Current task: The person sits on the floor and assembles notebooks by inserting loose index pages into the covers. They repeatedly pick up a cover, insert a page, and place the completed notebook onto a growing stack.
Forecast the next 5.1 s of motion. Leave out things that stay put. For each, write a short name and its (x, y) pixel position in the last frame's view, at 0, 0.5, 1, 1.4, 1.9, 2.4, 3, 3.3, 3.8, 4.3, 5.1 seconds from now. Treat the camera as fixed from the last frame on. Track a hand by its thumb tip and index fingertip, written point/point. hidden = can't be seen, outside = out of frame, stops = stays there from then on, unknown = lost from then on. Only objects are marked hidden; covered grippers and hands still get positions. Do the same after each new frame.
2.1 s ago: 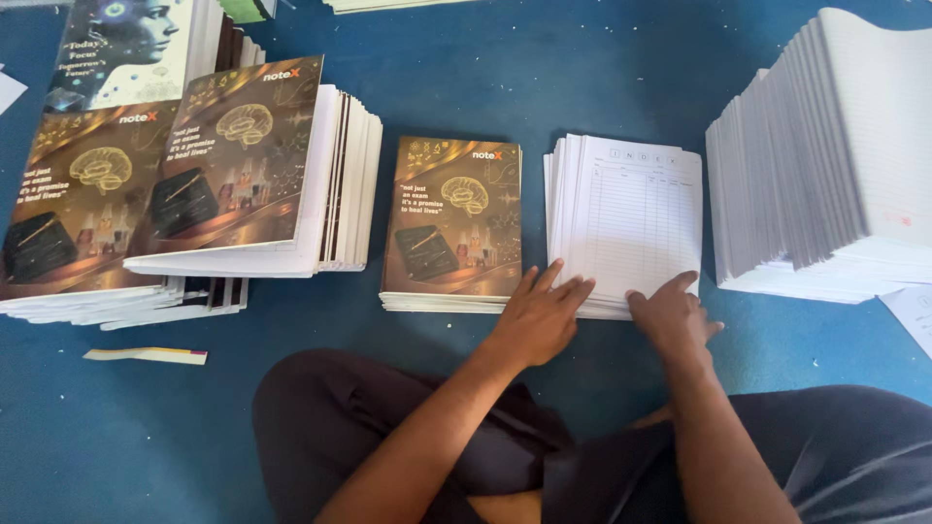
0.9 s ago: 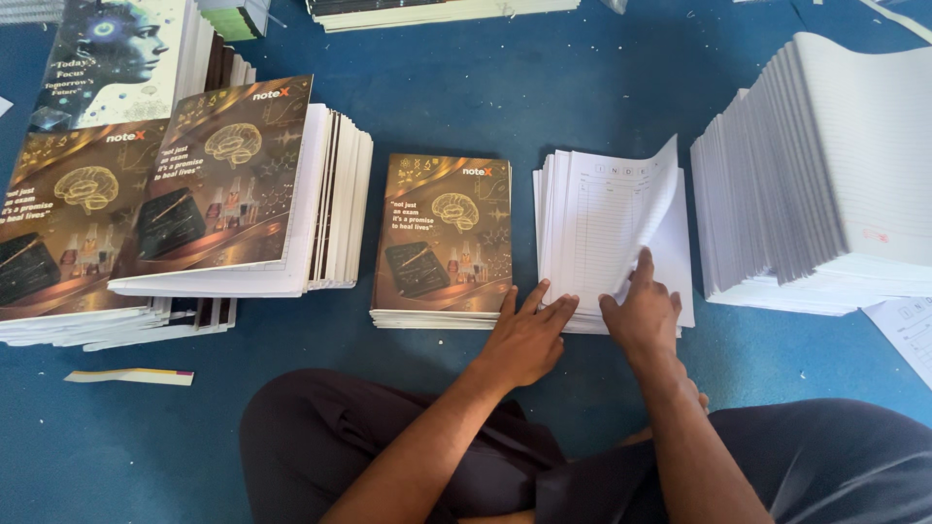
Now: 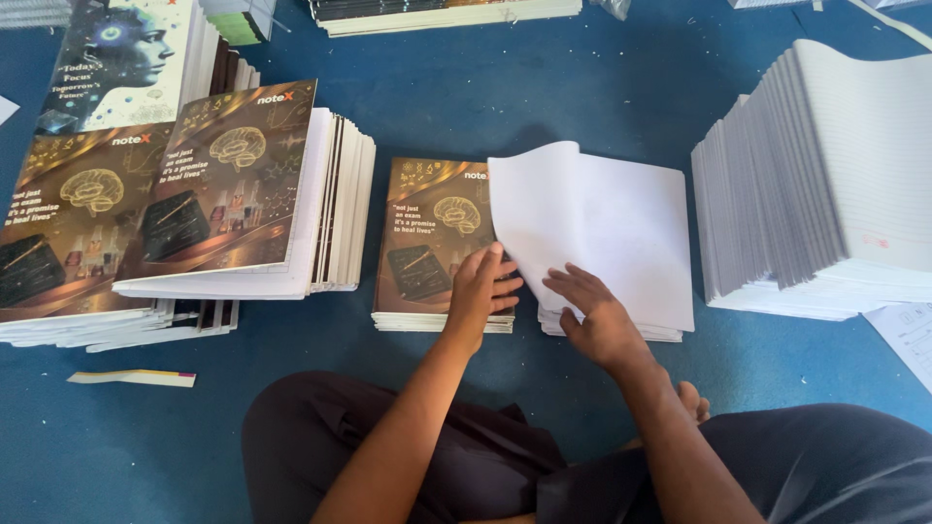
folded white index sheet: (588, 237) (589, 235) (584, 237) (566, 237) (567, 239) (563, 241) (563, 245) (565, 245) (565, 248) (556, 288) (556, 288)
bundle of ruled pages: (874, 157) (874, 157) (874, 157) (874, 157) (874, 157) (874, 157) (882, 135) (883, 139) (800, 129) (598, 202) (546, 246)
left hand: (494, 247)/(498, 246) (517, 282)/(504, 254) (493, 276)/(500, 264) (458, 278)/(461, 272) (450, 277)/(448, 272) (458, 270)/(449, 260) (464, 270)/(455, 255) (466, 268)/(458, 252) (466, 263)/(456, 242) (489, 251)/(430, 200) (491, 246)/(485, 236)
right hand: (565, 313)/(545, 281) (557, 313)/(540, 289) (597, 282)/(605, 257) (590, 303)/(611, 273) (603, 307)/(617, 277) (746, 217)/(760, 202) (826, 207)/(873, 191) (858, 214)/(867, 193) (846, 211)/(845, 190) (704, 207)/(693, 191) (613, 219)/(685, 130)

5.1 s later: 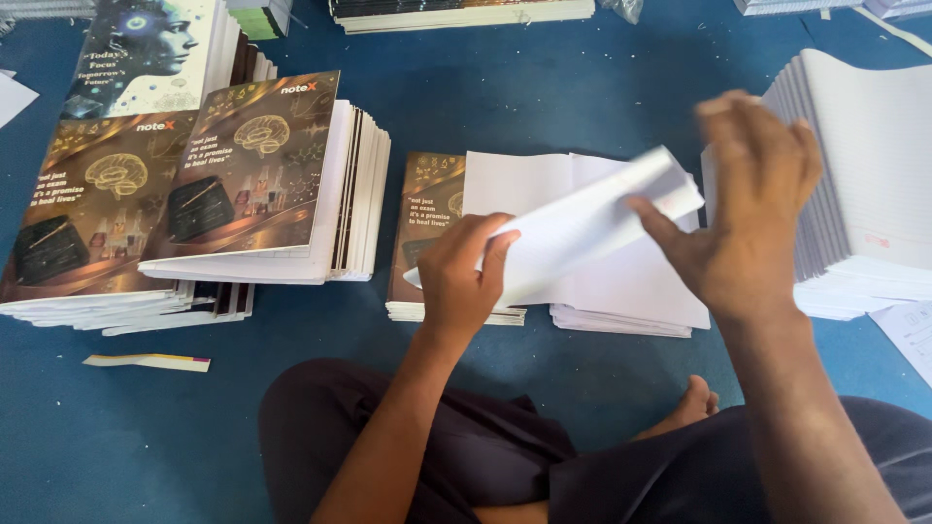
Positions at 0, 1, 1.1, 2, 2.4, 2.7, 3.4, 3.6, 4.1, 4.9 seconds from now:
folded white index sheet: (590, 269) (521, 220) (523, 221) (539, 213) (537, 210) (534, 209) (622, 240) (626, 239) (579, 246) (573, 240)
bundle of ruled pages: (568, 230) (649, 203) (662, 204) (683, 209) (666, 220) (666, 221) (678, 295) (684, 307) hidden hidden
left hand: (513, 230)/(506, 221) (505, 276)/(489, 249) (508, 295)/(492, 249) (540, 295)/(537, 290) (532, 275)/(534, 272) (537, 275)/(534, 261) (582, 330)/(584, 316) (546, 287)/(547, 264) (511, 242)/(496, 218) (506, 243)/(492, 213)
right hand: (633, 205)/(709, 116) (671, 224)/(672, 210) (696, 227)/(704, 210) (718, 225)/(724, 214) (700, 233)/(709, 223) (702, 234)/(712, 223) (669, 248)/(667, 240) (669, 239)/(662, 237) (635, 245)/(632, 231) (611, 253)/(614, 230)

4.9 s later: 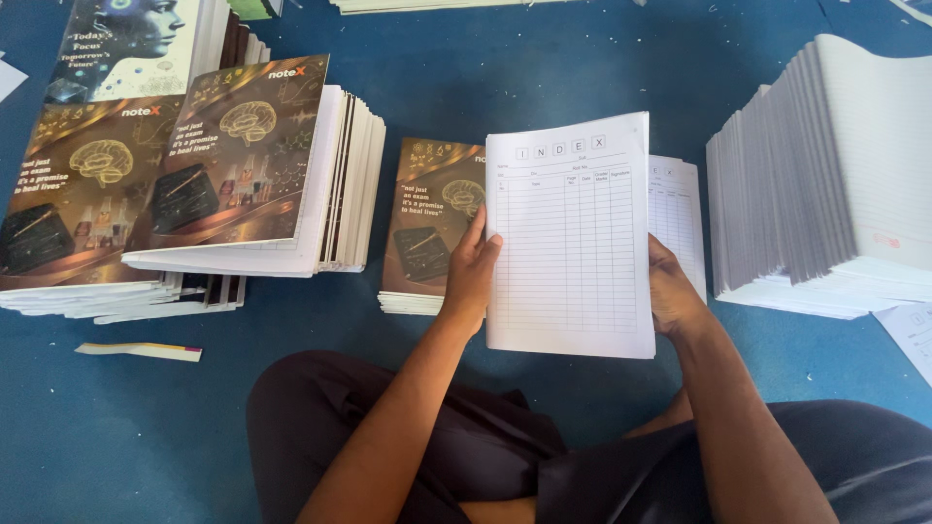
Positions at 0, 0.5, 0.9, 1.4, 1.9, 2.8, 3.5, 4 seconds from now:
folded white index sheet: (568, 237) (568, 237) (565, 238) (568, 239) (561, 240) (572, 228) (554, 231) (576, 220)
left hand: (501, 239)/(487, 207) (500, 239)/(486, 208) (493, 237)/(488, 209) (495, 237)/(505, 231) (498, 238)/(509, 234) (498, 236)/(515, 231) (492, 234)/(505, 230) (489, 229)/(499, 229)
right hand: (608, 251)/(611, 227) (604, 255)/(604, 229) (602, 253)/(605, 229) (600, 260)/(608, 230) (596, 253)/(603, 233) (617, 228)/(597, 237) (621, 246)/(596, 230) (615, 251)/(618, 231)

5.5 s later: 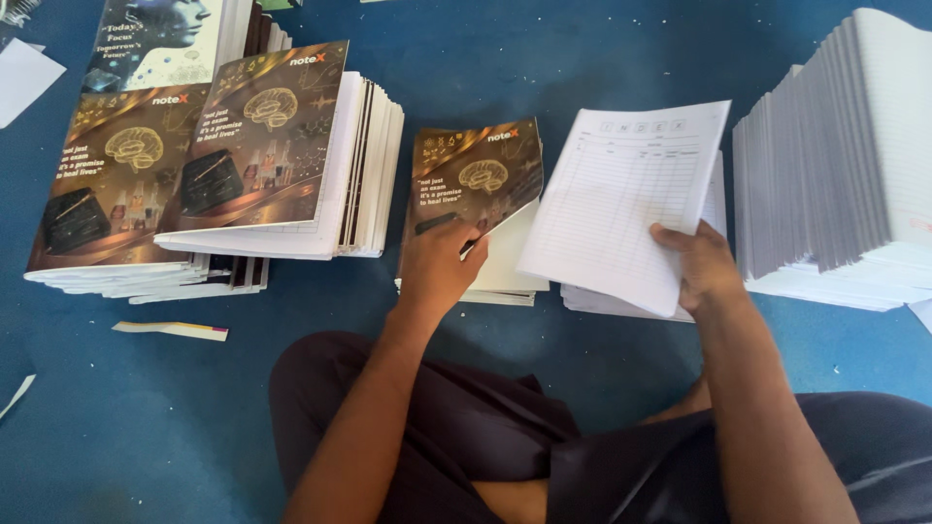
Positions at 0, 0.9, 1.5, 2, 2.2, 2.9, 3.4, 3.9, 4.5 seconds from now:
folded white index sheet: (626, 207) (600, 205) (625, 182) (636, 180) (645, 173) hidden hidden hidden hidden
brown noteX notebook cover: (473, 189) (484, 193) (510, 186) (539, 204) (545, 203) (558, 204) (560, 202) (557, 194) (558, 209)
left hand: (489, 240)/(479, 237) (455, 226)/(427, 213) (447, 219)/(429, 178) (462, 226)/(450, 175) (464, 226)/(453, 174) (470, 229)/(461, 175) (479, 233)/(467, 182) (488, 232)/(469, 181) (490, 236)/(475, 182)
right hand: (653, 232)/(659, 214) (601, 239)/(602, 223) (608, 236)/(609, 213) (607, 243)/(601, 219) (607, 243)/(600, 220) (599, 246)/(592, 223) (598, 254)/(599, 248) (637, 241)/(618, 238) (598, 261)/(613, 235)

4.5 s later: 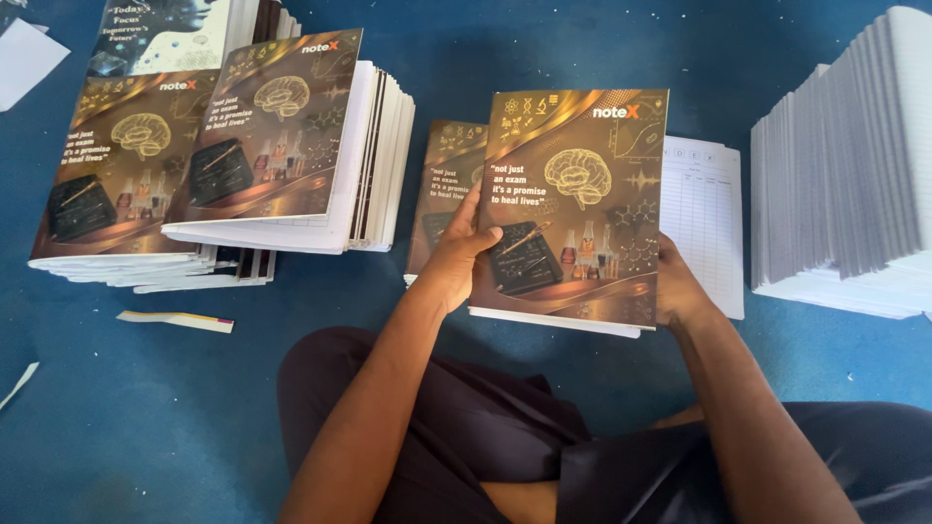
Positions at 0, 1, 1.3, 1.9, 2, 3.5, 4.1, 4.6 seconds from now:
brown noteX notebook cover: (572, 207) (546, 187) (519, 136) (271, 85) (254, 88) (259, 138) (263, 138) (265, 132)
left hand: (502, 233)/(488, 176) (447, 183)/(463, 163) (411, 182)/(443, 178) (437, 194)/(454, 199) (440, 194)/(452, 196) (199, 237)/(222, 246) (211, 186)/(233, 165) (212, 200)/(239, 189)
right hand: (611, 260)/(626, 234) (609, 229)/(603, 199) (578, 178)/(573, 147) (352, 93)/(352, 74) (333, 95)/(336, 75) (318, 173)/(357, 138) (330, 166)/(366, 127) (316, 149)/(361, 108)

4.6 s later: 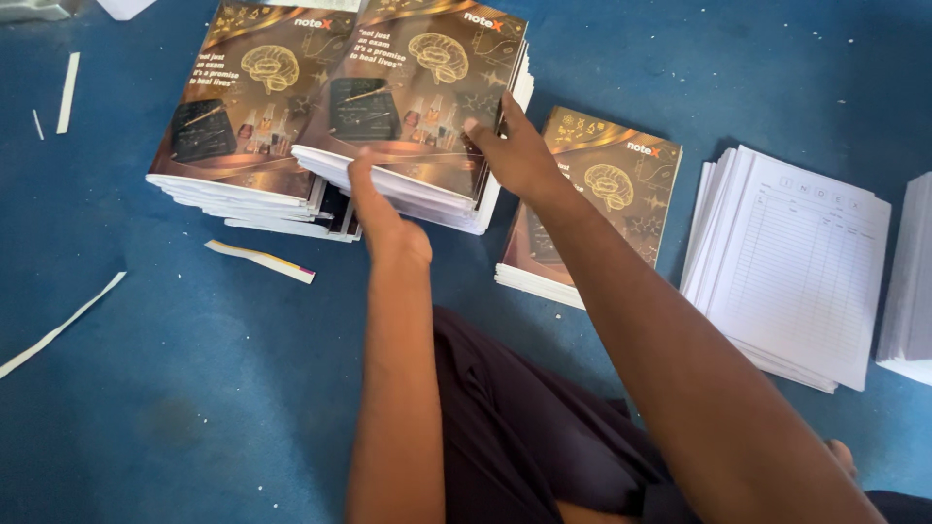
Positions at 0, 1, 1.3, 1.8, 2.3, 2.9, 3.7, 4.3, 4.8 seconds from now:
brown noteX notebook cover: (415, 93) (426, 78) stops
folded white index sheet: (798, 266) (798, 266) (798, 266) (798, 266) (803, 254) (846, 253) (766, 241) (751, 240) (751, 238)
left hand: (360, 154)/(375, 147) (617, 206)/(627, 190) (694, 249)/(697, 230) (704, 304)/(724, 269) (719, 335)/(726, 305) (714, 337)/(721, 307) (660, 250)/(633, 219) (619, 232)/(613, 244) (614, 229)/(600, 222)
right hand: (463, 119)/(507, 84) (715, 279)/(737, 249) (770, 323)/(817, 318) (743, 319)/(808, 310) (756, 324)/(849, 319) (755, 319)/(802, 299) (734, 286)/(755, 258) (721, 316)/(755, 282) (774, 296)/(807, 271)

